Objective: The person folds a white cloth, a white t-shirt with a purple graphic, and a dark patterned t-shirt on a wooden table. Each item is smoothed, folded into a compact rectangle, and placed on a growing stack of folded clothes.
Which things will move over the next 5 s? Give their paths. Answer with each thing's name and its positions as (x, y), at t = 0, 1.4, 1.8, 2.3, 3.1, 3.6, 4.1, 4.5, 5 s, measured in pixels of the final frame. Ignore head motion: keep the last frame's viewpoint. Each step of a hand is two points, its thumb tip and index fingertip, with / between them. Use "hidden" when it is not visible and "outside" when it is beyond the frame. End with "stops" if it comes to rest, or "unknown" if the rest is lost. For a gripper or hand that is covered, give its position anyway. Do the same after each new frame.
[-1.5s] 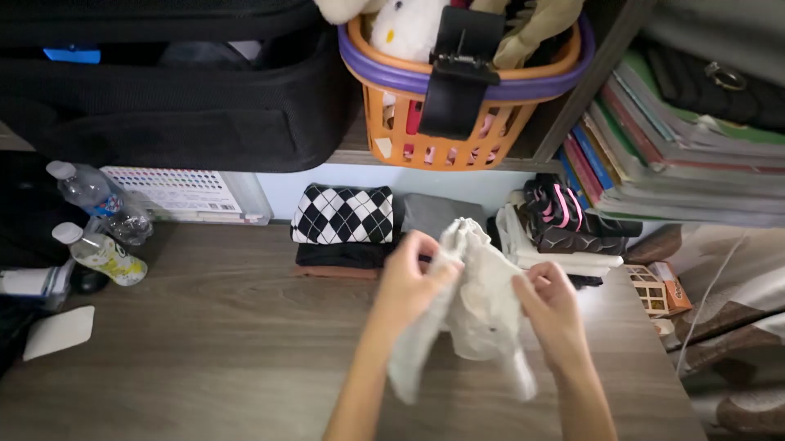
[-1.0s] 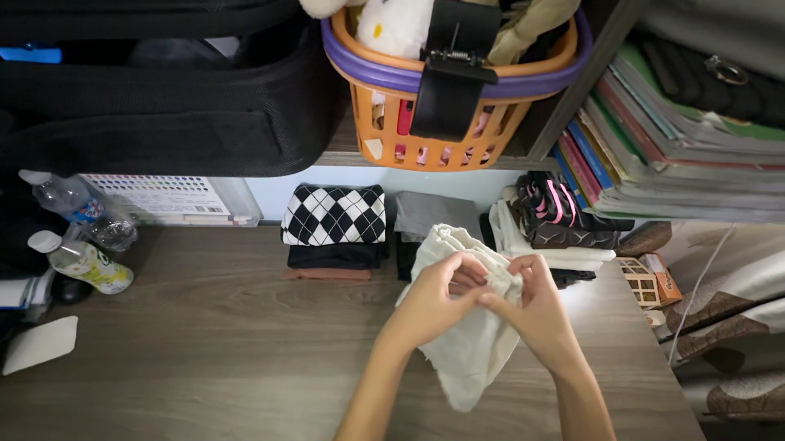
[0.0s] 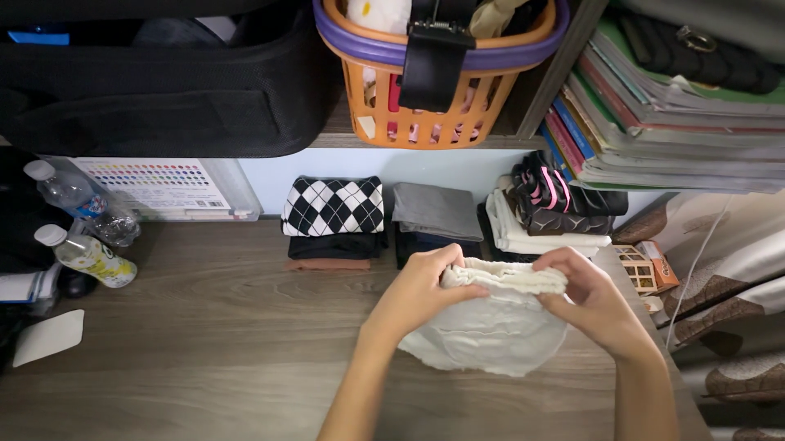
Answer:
white cloth (shorts): (493, 318) (445, 326) (443, 328) (443, 329) (449, 336) (451, 342) (452, 318) stops
left hand: (484, 298)/(456, 279) (403, 309)/(384, 305) (409, 321)/(394, 323) (400, 324)/(382, 316) (400, 311)/(396, 312) (400, 354)/(409, 332) (424, 342)/(416, 333) (393, 315)/(400, 323) (443, 310)/(437, 283)
right hand: (539, 301)/(536, 267) (492, 305)/(500, 304) (493, 307)/(513, 306) (504, 299)/(510, 310) (504, 301)/(510, 310) (486, 317)/(492, 300) (465, 338)/(448, 318) (449, 355)/(442, 343) (474, 307)/(474, 302)

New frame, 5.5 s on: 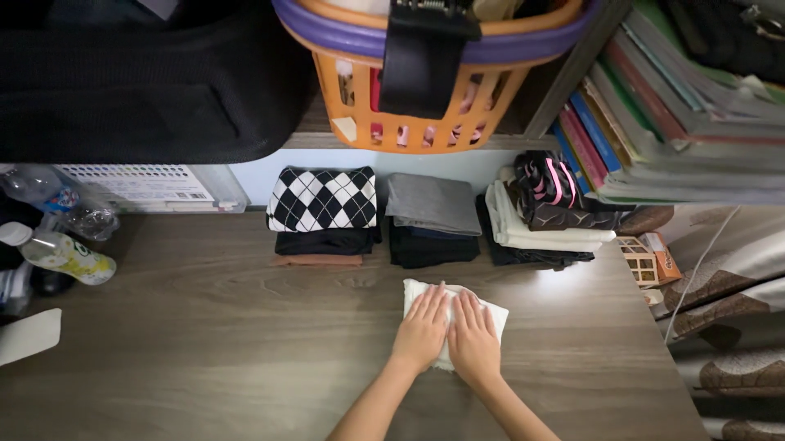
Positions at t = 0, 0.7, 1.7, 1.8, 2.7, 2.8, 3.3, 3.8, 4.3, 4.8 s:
white cloth (shorts): (451, 321) (455, 322) (450, 325) (450, 324) (456, 332) (458, 330) (454, 321) (454, 328) (455, 323) (427, 317)
left hand: (448, 321)/(448, 295) (449, 319)/(442, 281) (441, 316)/(427, 287) (449, 319)/(421, 288) (426, 322)/(424, 293) (446, 310)/(455, 291) (453, 318)/(451, 289) (446, 321)/(423, 287) (443, 322)/(413, 315) (499, 361)/(485, 311)
right hand: (452, 325)/(456, 297) (454, 329)/(463, 296) (448, 314)/(457, 289) (448, 317)/(450, 294) (488, 324)/(483, 311) (471, 313)/(469, 293) (455, 322)/(460, 292) (479, 336)/(477, 308) (444, 325)/(472, 311) (473, 298)/(471, 327)

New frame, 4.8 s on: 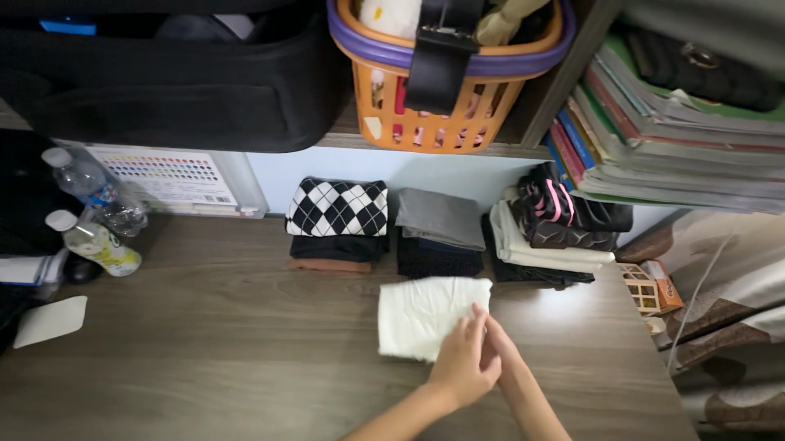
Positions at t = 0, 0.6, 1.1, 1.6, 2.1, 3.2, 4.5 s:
white cloth (shorts): (429, 316) (443, 321) (449, 308) (450, 310) (449, 319) (531, 322) (666, 223)
left hand: (496, 356)/(484, 311) (449, 315)/(454, 293) (455, 329)/(454, 294) (429, 318)/(428, 291) (425, 309)/(418, 290) (501, 323)/(464, 278) (579, 211)/(545, 208)
right hand: (473, 303)/(470, 330) (467, 303)/(462, 288) (459, 310)/(460, 288) (489, 307)/(501, 297) (487, 321)/(515, 314) (546, 324)/(521, 320) (671, 211)/(672, 210)

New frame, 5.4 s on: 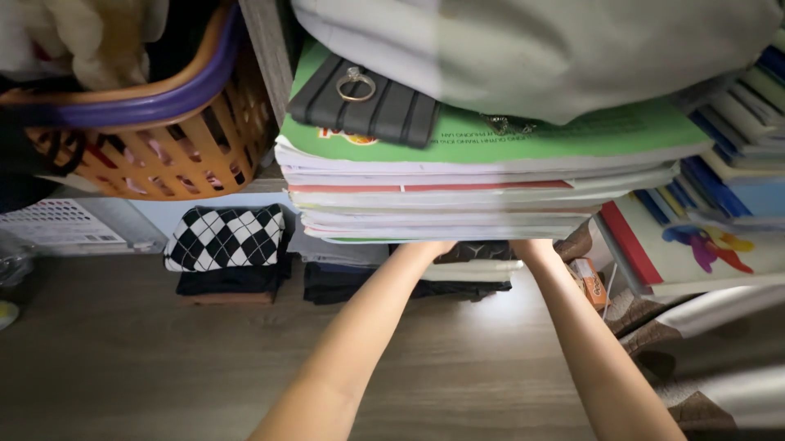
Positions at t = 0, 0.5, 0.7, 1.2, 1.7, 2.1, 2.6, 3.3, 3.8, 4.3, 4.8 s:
white t-shirt with purple graphic: hidden hidden hidden hidden outside outside outside outside outside (533, 422) (335, 400)
left hand: (376, 271)/(369, 264) (452, 236)/(446, 235) (470, 241)/(464, 242) (569, 275)/(569, 278) outside outside outside outside (712, 426)/outside (495, 331)/(513, 308) (343, 334)/(363, 314)
right hand: (519, 250)/(526, 236) (500, 221)/(510, 205) (507, 232)/(518, 217) (559, 277)/(567, 282) outside outside outside outside outside (549, 368)/(572, 375) (441, 329)/(413, 310)

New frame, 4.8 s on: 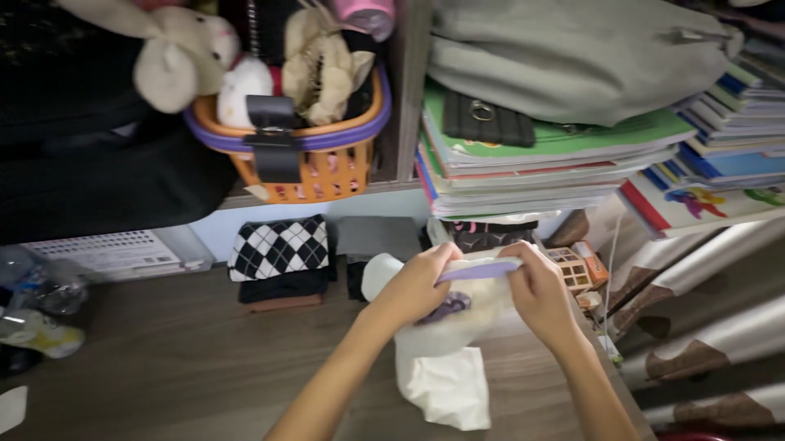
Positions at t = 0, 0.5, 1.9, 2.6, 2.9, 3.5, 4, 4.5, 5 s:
white t-shirt with purple graphic: (451, 325) (463, 334) (480, 327) (452, 329) (462, 379) (426, 378) stops
left hand: (447, 281)/(460, 265) (364, 295)/(368, 293) (405, 295)/(381, 292) (330, 298)/(332, 309) (329, 316)/(326, 334) (369, 364)/(342, 335) (365, 364)/(342, 333) (321, 335)/(314, 333) (335, 359)/(331, 356)
right hand: (516, 270)/(495, 259) (535, 266)/(532, 263) (582, 264)/(584, 276) (571, 301)/(561, 292) (571, 297)/(562, 312) (474, 333)/(487, 307) (480, 323)/(486, 301) (510, 307)/(511, 304) (510, 338)/(508, 333)

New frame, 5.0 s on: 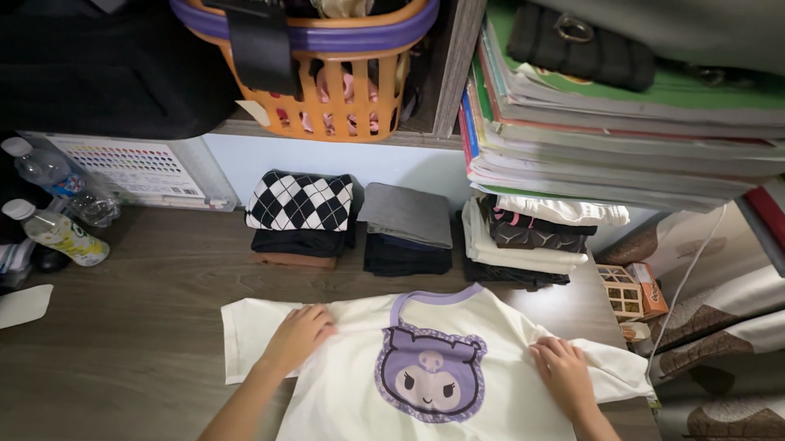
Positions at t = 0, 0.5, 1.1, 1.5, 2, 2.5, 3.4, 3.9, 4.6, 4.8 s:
white t-shirt with purple graphic: (429, 371) (429, 375) (421, 355) (421, 370) (421, 363) (437, 340) (422, 335) (441, 332) (426, 383) (425, 375)
left hand: (333, 331)/(330, 326) (332, 327)/(327, 327) (294, 267)/(295, 275) (309, 291)/(304, 302) (304, 278)/(303, 287) (302, 251)/(302, 257) (260, 230)/(257, 238) (261, 269)/(251, 270) (332, 305)/(327, 287) (340, 324)/(326, 295)
right hand: (533, 354)/(532, 348) (534, 348)/(541, 358) (580, 330)/(591, 335) (552, 373)/(547, 358) (552, 342)/(547, 336) (602, 307)/(599, 296) (584, 326)/(601, 304) (631, 330)/(621, 340) (503, 323)/(515, 310) (493, 332)/(511, 308)

